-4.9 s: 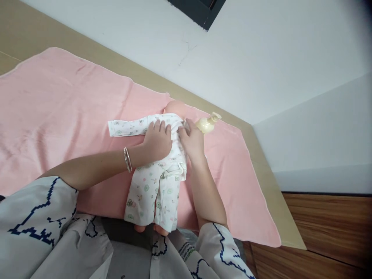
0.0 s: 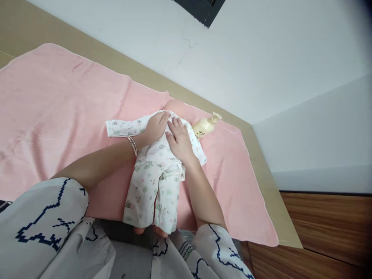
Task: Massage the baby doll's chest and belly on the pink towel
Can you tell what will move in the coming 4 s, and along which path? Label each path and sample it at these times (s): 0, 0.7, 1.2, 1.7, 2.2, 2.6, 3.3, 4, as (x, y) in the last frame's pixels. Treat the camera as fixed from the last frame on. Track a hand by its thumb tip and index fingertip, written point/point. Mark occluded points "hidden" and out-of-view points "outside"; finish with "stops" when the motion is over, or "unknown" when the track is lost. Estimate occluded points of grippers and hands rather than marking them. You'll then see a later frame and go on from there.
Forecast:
left hand: (167, 112)/(171, 120) (168, 121)/(171, 119) (167, 122)/(171, 120) (167, 122)/(170, 120) (169, 129)/(171, 121) (167, 127)/(168, 116) (168, 130)/(169, 118) (170, 136)/(169, 122)
right hand: (169, 132)/(169, 121) (171, 132)/(175, 122) (172, 132)/(178, 123) (175, 130)/(178, 121) (178, 127)/(180, 119) (171, 135)/(175, 124) (175, 137)/(178, 129) (176, 130)/(176, 121)

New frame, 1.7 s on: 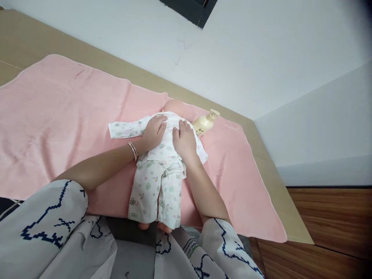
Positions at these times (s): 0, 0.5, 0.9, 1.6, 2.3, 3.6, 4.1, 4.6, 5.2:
left hand: (166, 122)/(169, 119) (169, 128)/(170, 121) (167, 127)/(168, 116) (168, 130)/(168, 118) (170, 135)/(168, 122) (169, 132)/(169, 119) (168, 130)/(168, 119) (167, 129)/(166, 124) (164, 126)/(163, 117)
right hand: (174, 129)/(177, 120) (178, 126)/(179, 118) (171, 134)/(175, 124) (174, 136)/(177, 128) (175, 129)/(175, 120) (175, 129)/(177, 120) (174, 135)/(175, 128) (174, 135)/(172, 130) (167, 135)/(170, 123)

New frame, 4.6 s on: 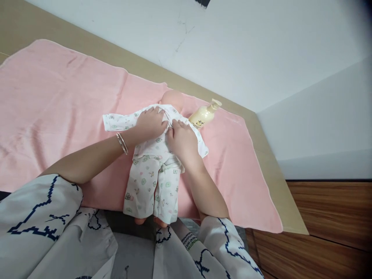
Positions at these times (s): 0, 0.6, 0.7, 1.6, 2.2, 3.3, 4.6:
left hand: (164, 121)/(163, 116) (161, 117)/(160, 108) (161, 116)/(159, 107) (162, 126)/(161, 116) (163, 123)/(165, 114) (167, 123)/(167, 113) (198, 81)/(205, 90)
right hand: (172, 127)/(170, 122) (164, 126)/(168, 115) (164, 126)/(165, 114) (170, 127)/(173, 114) (169, 130)/(172, 116) (171, 122)/(170, 111) (203, 115)/(209, 98)

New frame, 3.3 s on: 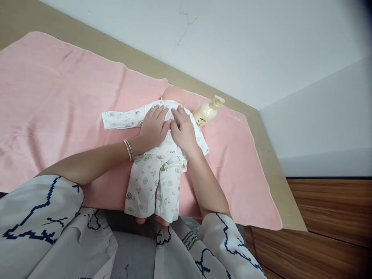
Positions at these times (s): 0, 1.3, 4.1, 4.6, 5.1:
left hand: (168, 121)/(168, 110) (201, 77)/(207, 87) unknown
right hand: (172, 120)/(171, 109) (206, 113)/(212, 95) unknown

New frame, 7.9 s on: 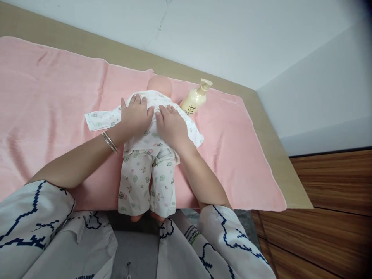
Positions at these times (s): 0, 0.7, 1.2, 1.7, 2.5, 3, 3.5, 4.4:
left hand: (152, 108)/(148, 101) (154, 108)/(150, 99) (154, 116)/(154, 111) (155, 119)/(154, 113) (152, 116)/(150, 113) (158, 120)/(154, 109) (160, 112)/(153, 99) (154, 110)/(153, 100)
right hand: (158, 113)/(159, 106) (157, 111)/(159, 103) (161, 111)/(164, 109) (162, 108)/(163, 107) (160, 111)/(164, 111) (162, 106)/(164, 110) (163, 107)/(166, 102) (157, 111)/(161, 103)

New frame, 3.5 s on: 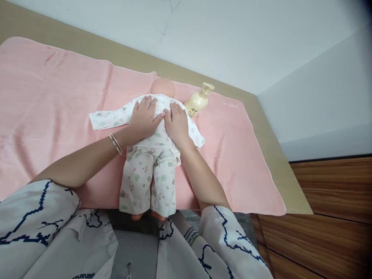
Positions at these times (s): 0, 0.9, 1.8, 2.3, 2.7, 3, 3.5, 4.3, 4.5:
left hand: (163, 113)/(156, 100) (157, 111)/(156, 101) (156, 114)/(155, 112) (156, 119)/(155, 122) (154, 110)/(153, 100) (153, 109)/(154, 102) stops
right hand: (166, 109)/(168, 104) (160, 112)/(164, 105) (165, 114)/(165, 105) (164, 111)/(166, 101) (160, 115)/(160, 109) (163, 110)/(166, 98) (160, 114)/(159, 100) (156, 148)/(154, 139) (158, 143)/(157, 144)

